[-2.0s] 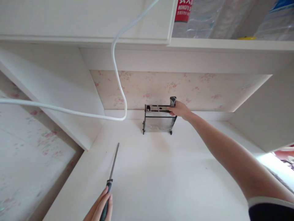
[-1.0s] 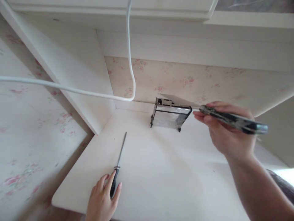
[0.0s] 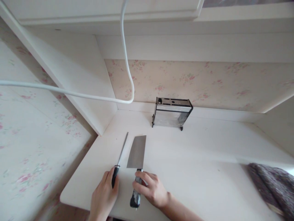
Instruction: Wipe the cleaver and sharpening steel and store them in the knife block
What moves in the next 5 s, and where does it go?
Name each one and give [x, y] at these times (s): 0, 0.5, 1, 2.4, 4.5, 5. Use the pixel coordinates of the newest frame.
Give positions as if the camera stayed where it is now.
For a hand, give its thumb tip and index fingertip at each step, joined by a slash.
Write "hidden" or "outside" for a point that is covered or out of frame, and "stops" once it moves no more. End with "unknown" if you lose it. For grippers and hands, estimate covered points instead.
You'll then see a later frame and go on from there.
steel cleaver with dark handle: [137, 161] [136, 161] [134, 159] [132, 158] stops
metal knife block with black frame: [171, 114] [171, 114] [171, 114] [171, 114] [140, 106] [140, 106]
left hand: [115, 176]/[115, 168] [115, 175]/[116, 168] [114, 176]/[115, 168] [117, 166]/[116, 159] unknown
right hand: [138, 185]/[134, 185] [137, 185]/[133, 184] [133, 182]/[130, 180] [132, 192]/[130, 183] [149, 112]/[150, 100] [150, 114]/[153, 101]

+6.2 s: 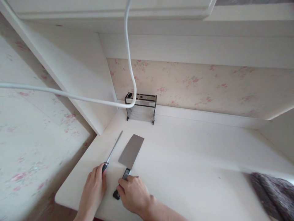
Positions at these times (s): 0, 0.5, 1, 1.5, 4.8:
steel cleaver with dark handle: [128, 160] [119, 159] [120, 159] [121, 160] [132, 162]
purple-grey patterned cloth: [276, 196] [276, 196] [276, 196] [280, 190] [146, 166]
right hand: [119, 187]/[120, 189] [114, 186]/[116, 188] [211, 167]/[211, 159] [256, 190]/[258, 177] [163, 177]/[170, 191]

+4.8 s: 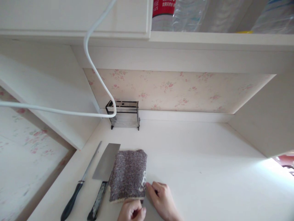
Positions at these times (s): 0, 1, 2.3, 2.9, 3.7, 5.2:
steel cleaver with dark handle: [104, 172] [104, 172] [104, 172] [104, 172] [104, 172] [144, 165]
metal knife block with black frame: [124, 115] [124, 115] [150, 114] [163, 115] stops
purple-grey patterned cloth: [129, 175] [129, 175] [129, 175] [129, 175] [129, 175] [161, 173]
right hand: [147, 183]/[155, 197] [155, 173]/[157, 188] [160, 114]/[162, 109] [173, 115]/[174, 109] [146, 163]/[146, 170] [164, 192]/[158, 166]

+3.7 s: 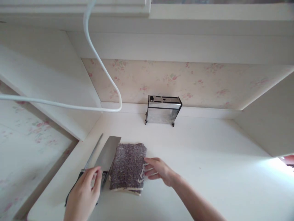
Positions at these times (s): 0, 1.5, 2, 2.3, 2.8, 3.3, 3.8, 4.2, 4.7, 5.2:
steel cleaver with dark handle: [106, 161] [142, 158] [150, 158] [151, 156] [152, 173] [140, 153] [147, 161] [152, 175] [142, 152] [148, 152]
purple-grey patterned cloth: [129, 168] [159, 167] [156, 171] [159, 163] [186, 148] [173, 162] [159, 162] [178, 142] [170, 163] [158, 162]
left hand: [102, 174]/[101, 169] [148, 191]/[146, 184] [150, 204]/[153, 184] [145, 202]/[150, 190] [135, 200]/[137, 199] [125, 179]/[133, 175] [135, 185]/[142, 192] [129, 197]/[138, 199] [138, 181]/[139, 175] [146, 189]/[153, 175]
right hand: [146, 156]/[145, 163] [161, 186]/[157, 160] [149, 184]/[151, 170] [155, 164]/[157, 159] [186, 145]/[185, 143] [183, 166]/[177, 166] [155, 163]/[155, 160] [178, 139]/[177, 137] [183, 167]/[181, 169] [150, 167]/[152, 159]

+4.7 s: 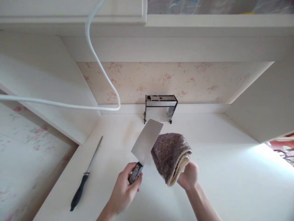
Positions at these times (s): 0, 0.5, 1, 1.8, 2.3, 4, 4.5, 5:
steel cleaver with dark handle: [144, 149] [149, 149] [155, 162] [160, 157] [166, 158] [171, 164] stops
black-handled sharpening steel: [87, 172] [87, 172] [87, 172] [87, 172] [87, 172] [87, 172] [94, 157] [99, 145]
purple-grey patterned cloth: [171, 157] [160, 156] [169, 143] [200, 157] [200, 162] [129, 182] [76, 179] [72, 181]
left hand: [142, 176]/[142, 171] [151, 183]/[155, 170] [148, 192]/[154, 175] [165, 179]/[161, 171] [169, 177]/[167, 173] [125, 189]/[127, 176] [75, 187]/[70, 174] [61, 189]/[62, 178]
right hand: [182, 158]/[181, 161] [153, 162]/[153, 155] [166, 139]/[167, 140] [211, 152]/[202, 149] [208, 157]/[202, 155] [139, 195]/[133, 190] unknown

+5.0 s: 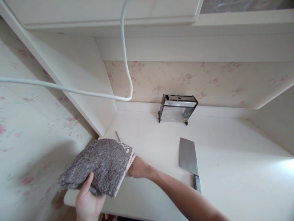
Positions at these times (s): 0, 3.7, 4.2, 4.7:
black-handled sharpening steel: [118, 138] [180, 163] [162, 186] [186, 186]
purple-grey patterned cloth: [100, 166] [143, 150] [153, 157] [117, 139]
left hand: [93, 170]/[92, 162] [137, 146]/[140, 148] [152, 149]/[157, 154] [114, 136]/[117, 130]
right hand: [130, 166]/[128, 164] [185, 180]/[177, 182] [163, 176]/[161, 189] [198, 196]/[185, 190]

